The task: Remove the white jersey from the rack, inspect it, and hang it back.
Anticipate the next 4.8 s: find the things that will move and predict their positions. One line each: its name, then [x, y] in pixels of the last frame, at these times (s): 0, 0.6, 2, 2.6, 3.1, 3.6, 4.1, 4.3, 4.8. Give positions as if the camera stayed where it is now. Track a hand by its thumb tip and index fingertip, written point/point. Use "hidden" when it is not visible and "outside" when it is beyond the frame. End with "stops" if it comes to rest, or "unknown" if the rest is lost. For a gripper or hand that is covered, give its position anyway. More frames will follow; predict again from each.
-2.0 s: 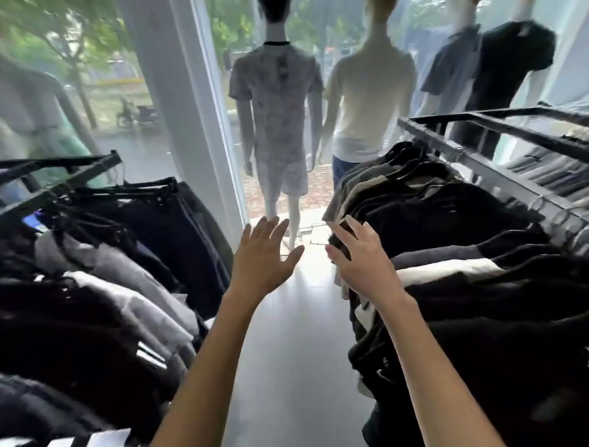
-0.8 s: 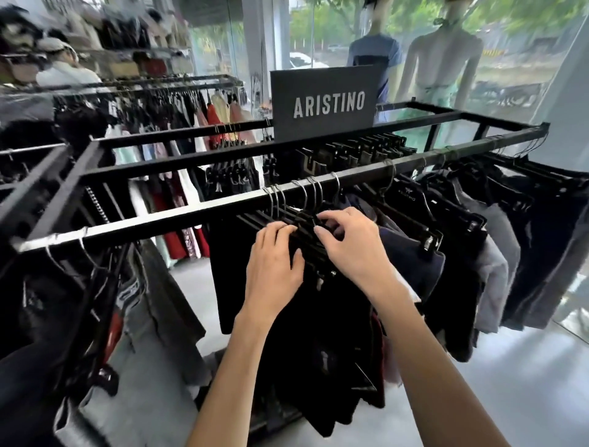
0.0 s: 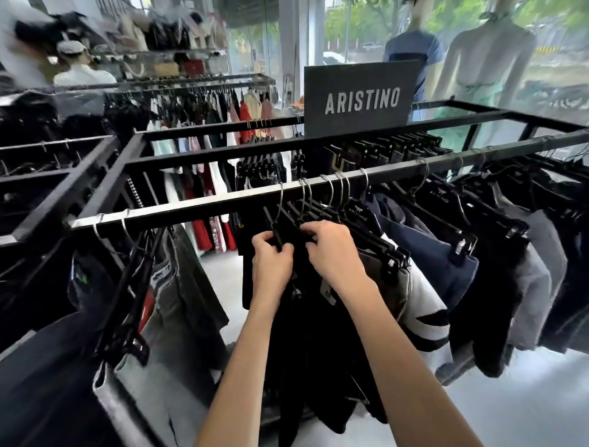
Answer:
white jersey with red sleeves: [393, 346] [393, 346] [393, 346] [376, 334] [363, 325] [346, 324] [341, 326] [340, 317] [353, 312]
dark shorts on clip hanger: [281, 341] [257, 385] [233, 368] [209, 358] stops
dark shorts on clip hanger: [322, 350] [346, 340] [304, 356] [271, 329] [271, 329] [271, 329] [271, 329] hidden hidden
navy shorts on clip hanger: hidden hidden [345, 317] [334, 320] [305, 351] [282, 364] [284, 364] [290, 364] [299, 351]
left hand: [287, 244]/[273, 234] [227, 256]/[238, 250] [208, 227]/[203, 214] [307, 221]/[287, 219] [296, 235]/[294, 246] [256, 240]/[256, 250] [258, 246]/[253, 257] [263, 241]/[253, 245] [281, 213]/[267, 225]
right hand: [313, 242]/[300, 227] [306, 247]/[303, 228] [239, 257]/[234, 247] [329, 212]/[309, 203] [349, 222]/[331, 211] [344, 223]/[330, 218] [324, 239]/[325, 238] [326, 222]/[326, 227] [342, 211]/[344, 215]

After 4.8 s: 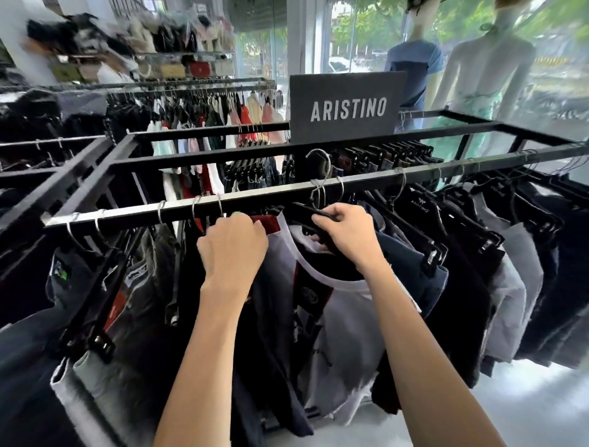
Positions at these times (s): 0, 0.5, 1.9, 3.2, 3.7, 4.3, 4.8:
white jersey with red sleeves: [322, 318] [371, 325] [491, 358] hidden hidden hidden hidden
left hand: [252, 218]/[240, 230] [358, 221]/[338, 208] [375, 29]/[319, 93] unknown
right hand: [316, 218]/[317, 222] [400, 191]/[400, 195] [549, 26]/[583, 114] unknown

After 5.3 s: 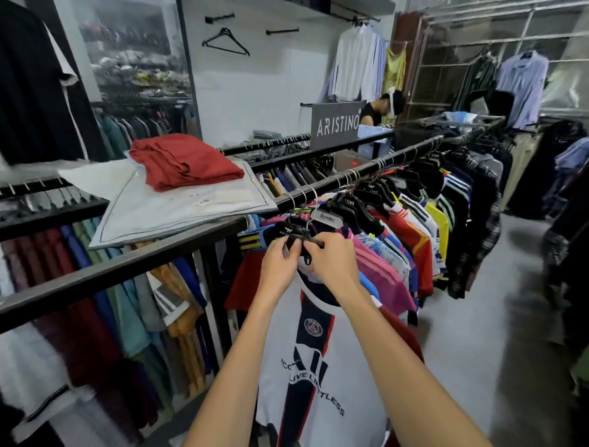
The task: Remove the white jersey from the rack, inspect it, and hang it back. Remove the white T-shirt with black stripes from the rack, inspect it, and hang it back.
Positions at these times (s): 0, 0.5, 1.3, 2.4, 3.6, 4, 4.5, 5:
white jersey with red sleeves: [313, 355] [301, 331] [313, 330] hidden hidden hidden hidden hidden
left hand: [297, 239]/[300, 239] [271, 238]/[279, 223] [286, 235]/[287, 223] outside unknown
right hand: [308, 243]/[311, 255] [286, 238]/[293, 248] [305, 228]/[310, 239] outside unknown

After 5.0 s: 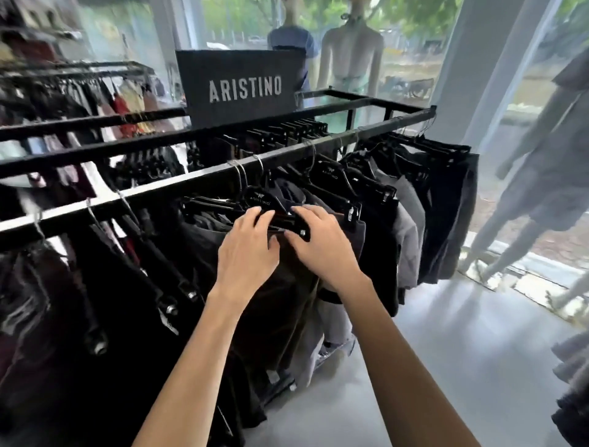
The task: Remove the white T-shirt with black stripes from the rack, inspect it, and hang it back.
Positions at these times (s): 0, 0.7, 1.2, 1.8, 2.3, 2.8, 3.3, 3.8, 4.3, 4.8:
white T-shirt with black sleeve stripes: [329, 323] [329, 323] [329, 323] [329, 323] [329, 323] [329, 323] [312, 288] [298, 290] [306, 290] [314, 285]
khaki shorts with red tag: [267, 295] [269, 311] [256, 307] [230, 314] [223, 316] [230, 323] [237, 302] stops
khaki shorts on clip hanger: [294, 309] [282, 305] [287, 294] [273, 291] [268, 308] [250, 314] [247, 291] stops
left hand: [273, 236]/[269, 209] [246, 231]/[246, 222] [228, 237]/[215, 224] [190, 252]/[174, 237] [187, 251]/[174, 233] [190, 241]/[167, 226] [283, 212]/[276, 210] [278, 232]/[276, 220] [282, 232]/[291, 219] [289, 215]/[299, 203]
right hand: [287, 232]/[295, 209] [251, 273]/[243, 237] [263, 245]/[249, 234] [257, 248]/[243, 236] [231, 263]/[215, 245] [223, 241]/[214, 238] [287, 228]/[285, 239] [287, 224]/[283, 233] [295, 221]/[294, 234] [305, 215]/[311, 225]

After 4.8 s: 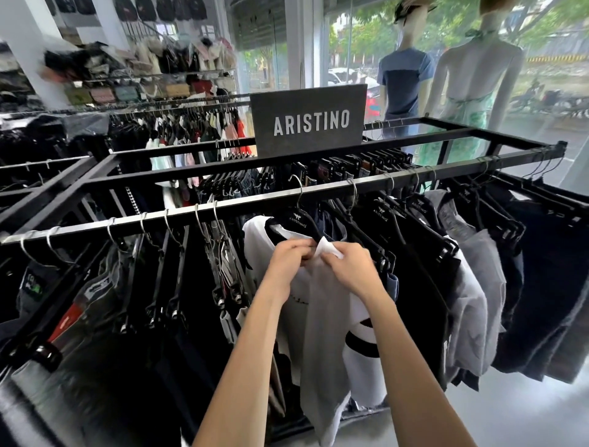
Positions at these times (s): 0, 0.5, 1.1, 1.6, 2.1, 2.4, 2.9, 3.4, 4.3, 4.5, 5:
white T-shirt with black sleeve stripes: [322, 332] [344, 330] [416, 327] [490, 340] [507, 340] [523, 335] [552, 358] outside hidden hidden hidden
left hand: [310, 253]/[321, 243] [346, 226]/[357, 227] [400, 188]/[413, 196] [441, 156]/[403, 191] [471, 149]/[446, 187] [535, 155]/[501, 182] outside/[584, 219] outside unknown
right hand: [328, 256]/[331, 267] [365, 239]/[368, 243] [468, 200]/[491, 230] [582, 192]/outside outside outside outside outside unknown

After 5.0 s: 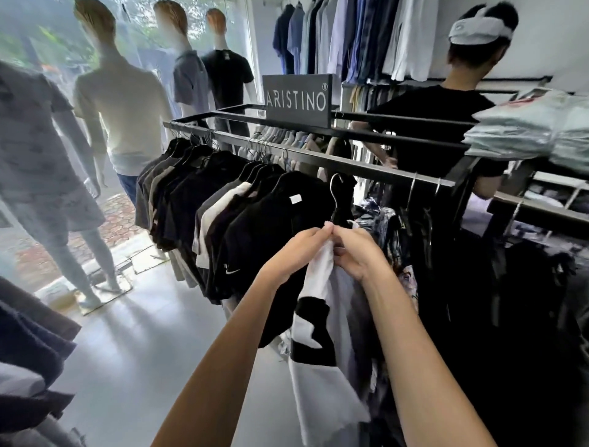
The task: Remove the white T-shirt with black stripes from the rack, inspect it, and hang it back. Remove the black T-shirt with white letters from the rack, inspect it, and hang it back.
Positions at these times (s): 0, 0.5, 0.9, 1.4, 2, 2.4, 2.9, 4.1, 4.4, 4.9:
white T-shirt with black sleeve stripes: [327, 341] [271, 265] [269, 245] [253, 246] [203, 257] hidden hidden hidden hidden hidden
left hand: [335, 223]/[338, 244] [291, 203]/[293, 203] [279, 211]/[283, 207] [259, 216]/[264, 207] [27, 249]/[13, 238] outside outside outside outside outside
right hand: [324, 229]/[324, 236] [293, 181]/[291, 192] [283, 187]/[283, 195] [267, 166]/[271, 167] [53, 238]/[56, 219] outside outside outside outside outside

